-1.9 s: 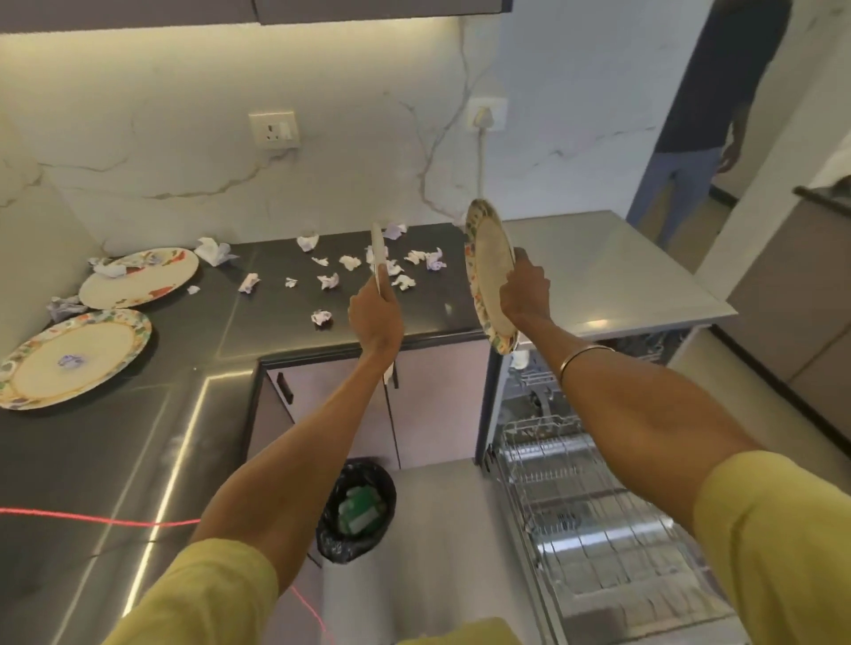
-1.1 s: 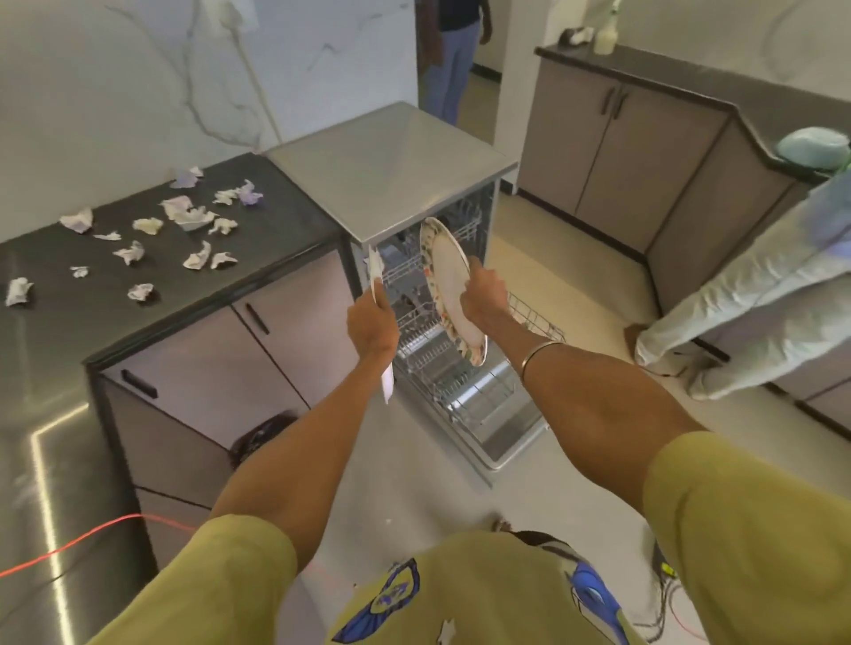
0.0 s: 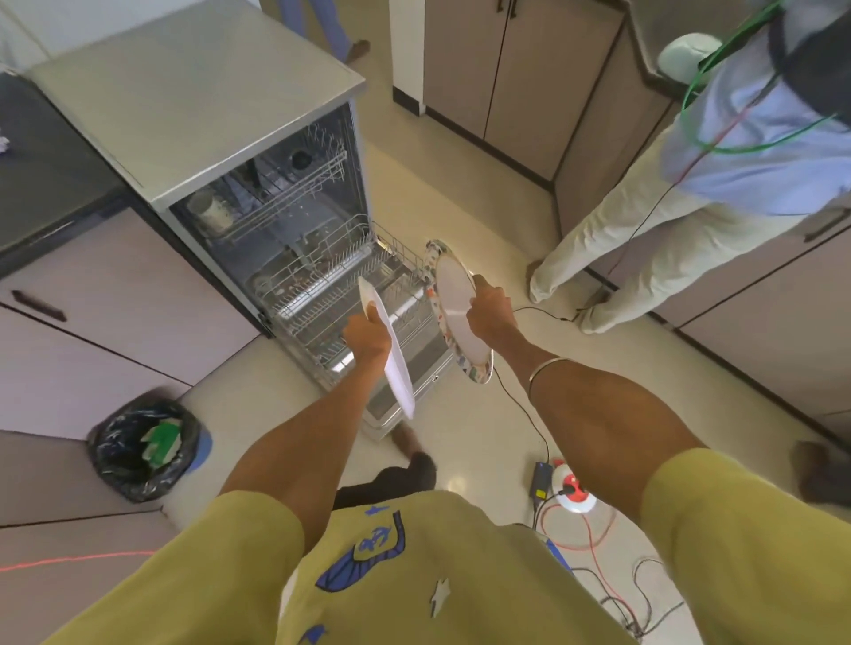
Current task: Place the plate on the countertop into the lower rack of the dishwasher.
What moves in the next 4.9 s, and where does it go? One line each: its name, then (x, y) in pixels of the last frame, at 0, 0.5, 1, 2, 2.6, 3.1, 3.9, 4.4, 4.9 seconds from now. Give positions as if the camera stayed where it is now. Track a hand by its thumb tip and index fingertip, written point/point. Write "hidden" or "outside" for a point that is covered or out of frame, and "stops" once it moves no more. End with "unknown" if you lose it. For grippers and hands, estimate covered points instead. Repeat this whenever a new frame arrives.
white plate with green leaves: (388, 348) (385, 292) (370, 255) (382, 237) (388, 260) (388, 252) (406, 213) (413, 232) (413, 232)
plate with dark patterned rim: (459, 311) (446, 250) (424, 211) (414, 229) (405, 245) (408, 242) (420, 215) stops
left hand: (369, 303)/(370, 326) (367, 256)/(367, 279) (355, 229)/(360, 250) (387, 237)/(396, 245) (405, 256)/(410, 266) (407, 244)/(401, 258) (388, 208)/(403, 219) (356, 217)/(370, 234) (296, 324)/(307, 335)
right hand: (484, 304)/(477, 286) (464, 242)/(458, 230) (436, 203)/(430, 194) (422, 223)/(417, 217) (410, 243)/(411, 239) (411, 239)/(416, 226) (402, 191)/(394, 190) (384, 208)/(376, 210) (323, 308)/(314, 310)

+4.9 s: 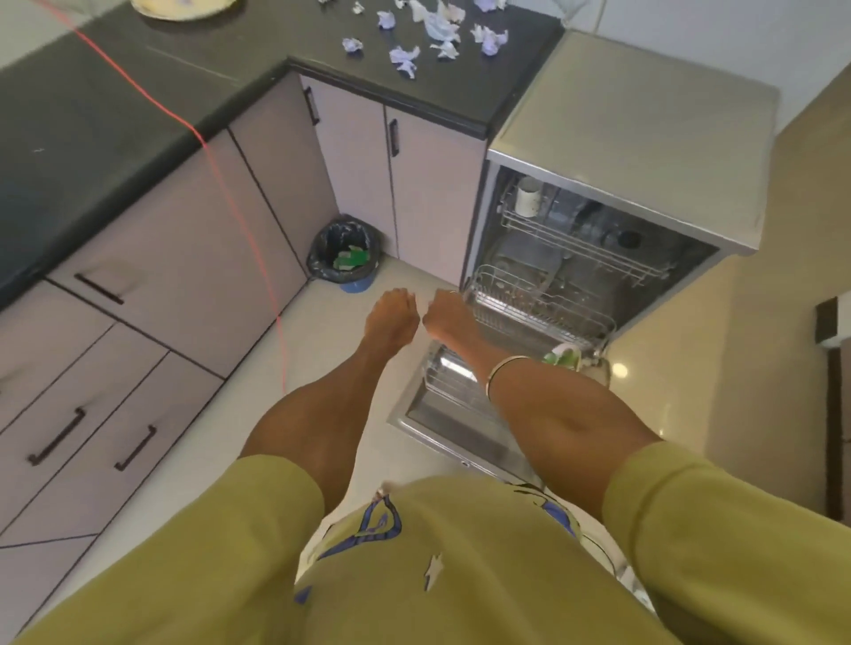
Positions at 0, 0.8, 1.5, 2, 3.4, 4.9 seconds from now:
plate with colorful rim: (183, 7) (183, 7) (183, 7) (183, 7) (183, 7) outside
left hand: (406, 296)/(405, 310) (245, 218)/(249, 235) (254, 95)/(260, 109) (237, 25)/(244, 44) outside outside
right hand: (435, 314)/(435, 308) (299, 217)/(306, 211) (300, 103)/(303, 99) (292, 31)/(296, 36) outside outside

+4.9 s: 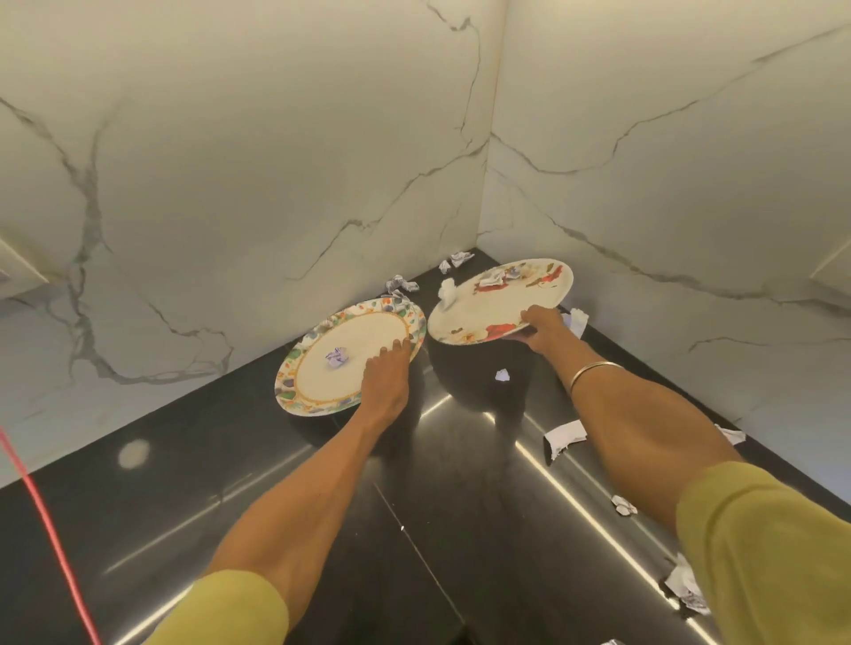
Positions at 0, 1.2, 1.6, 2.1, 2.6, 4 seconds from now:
plate with colorful rim: (350, 354) (482, 365) (584, 471) outside hidden hidden
white plate with red flowers: (500, 301) (612, 399) (736, 550) outside hidden hidden
white crumpled paper: (447, 291) (440, 308) (440, 308) (440, 308) (440, 308) hidden
left hand: (396, 367)/(398, 335) (470, 419)/(478, 389) (560, 519)/(575, 477) outside unknown
right hand: (522, 317)/(525, 305) (628, 406)/(656, 385) (762, 570)/(821, 547) outside unknown

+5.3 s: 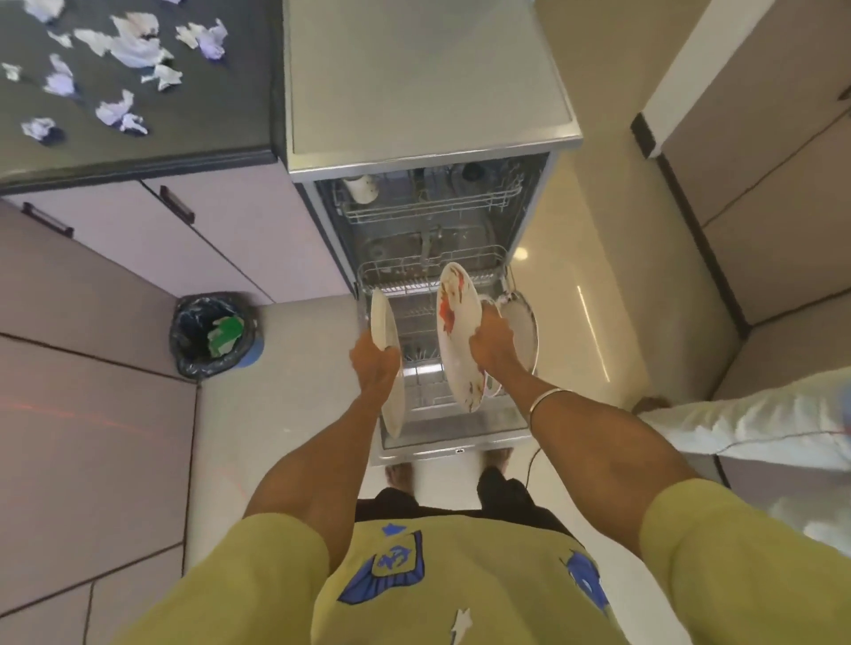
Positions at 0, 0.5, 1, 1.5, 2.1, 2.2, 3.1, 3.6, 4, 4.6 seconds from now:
plate with colorful rim: (387, 359) (435, 320) (431, 305) (427, 315) (426, 315) (425, 316) (427, 343) (420, 307) stops
white plate with red flowers: (460, 335) (490, 315) (471, 312) (456, 313) (455, 311) (454, 312) (456, 326) (437, 297) stops
lower dishwasher wire rack: (436, 332) (436, 332) (436, 332) (436, 332) (436, 332) (436, 332) (436, 332) (436, 332) (436, 332) (441, 307)
left hand: (395, 351)/(375, 336) (439, 330)/(424, 333) (441, 326)/(427, 331) (434, 344)/(424, 350) (442, 345)/(417, 341) (442, 350)/(416, 344) (433, 383)/(428, 381) (435, 412)/(421, 398) (425, 406)/(420, 394) (419, 372)/(416, 363)
right hand: (475, 335)/(478, 313) (498, 321)/(502, 305) (474, 325)/(480, 309) (453, 334)/(466, 325) (450, 349)/(471, 340) (450, 354)/(470, 345) (456, 359)/(467, 352) (459, 396)/(458, 386) (458, 394)/(455, 381) (456, 361)/(457, 347)

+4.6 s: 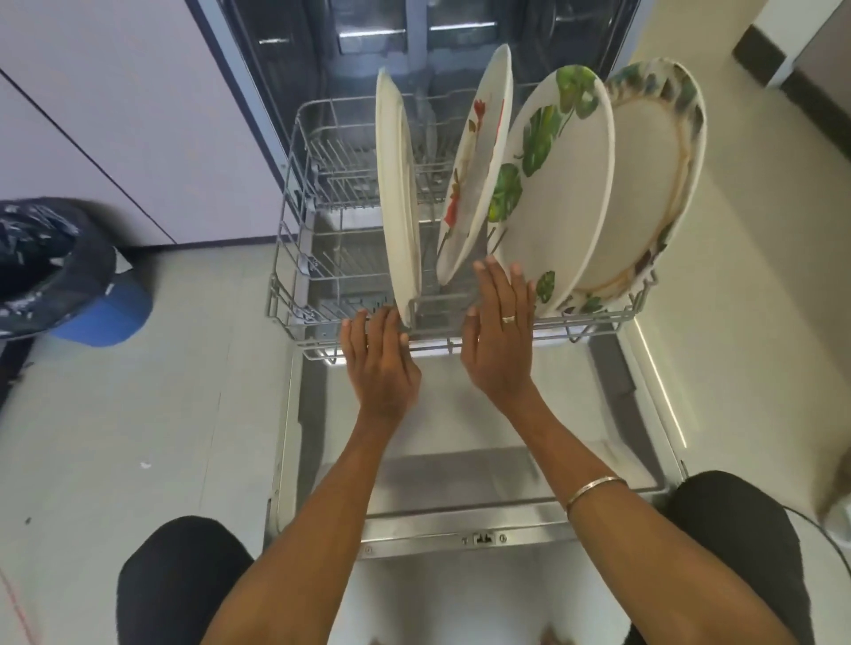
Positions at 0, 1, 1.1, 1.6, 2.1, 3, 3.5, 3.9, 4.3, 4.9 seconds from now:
lower dishwasher wire rack: (452, 223) (440, 151) (439, 147) (435, 133) (433, 129) (428, 95) (428, 99) (427, 107) (433, 118) (433, 118)
left hand: (394, 330)/(389, 312) (393, 226)/(383, 210) (392, 221)/(383, 205) (394, 207)/(383, 189) (394, 182)/(383, 170) (396, 150)/(381, 125) (393, 143)/(380, 119) (395, 140)/(381, 114) (391, 169)/(377, 144) (394, 263)/(385, 245)
right hand: (482, 303)/(486, 266) (460, 205)/(469, 156) (459, 202)/(468, 152) (455, 192)/(464, 139) (451, 178)/(461, 119) (451, 141)/(452, 72) (453, 140)/(453, 67) (453, 128)/(454, 71) (466, 154)/(475, 109) (479, 251)/(494, 227)

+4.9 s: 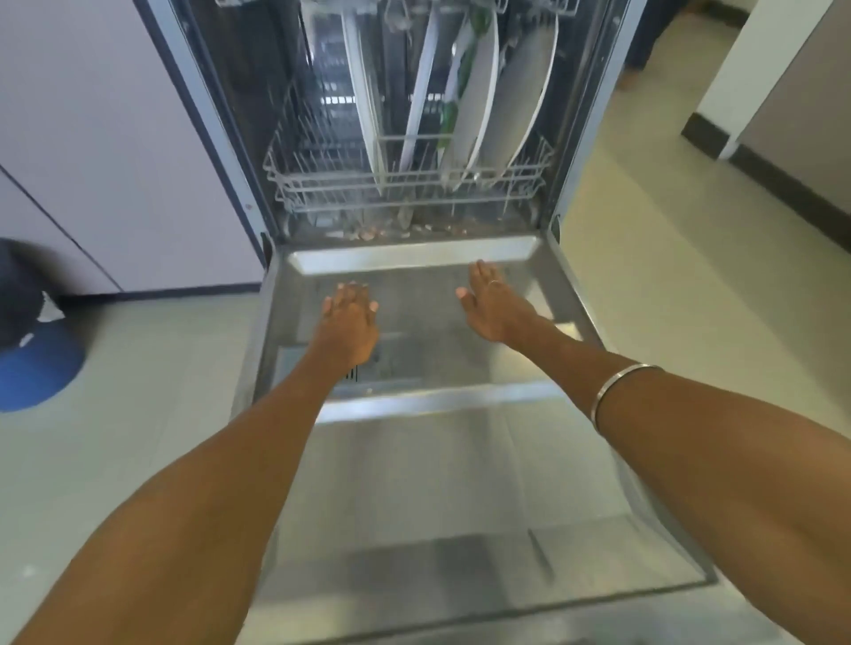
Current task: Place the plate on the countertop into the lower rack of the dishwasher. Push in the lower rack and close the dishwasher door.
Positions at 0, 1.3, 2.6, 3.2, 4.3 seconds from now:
dishwasher door: (445, 419) (446, 408) (480, 316) outside outside
left hand: (368, 305)/(359, 286) outside (366, 605)/outside outside/(282, 157) outside
right hand: (464, 290)/(480, 267) outside (690, 462)/(608, 597) outside/(810, 178) outside

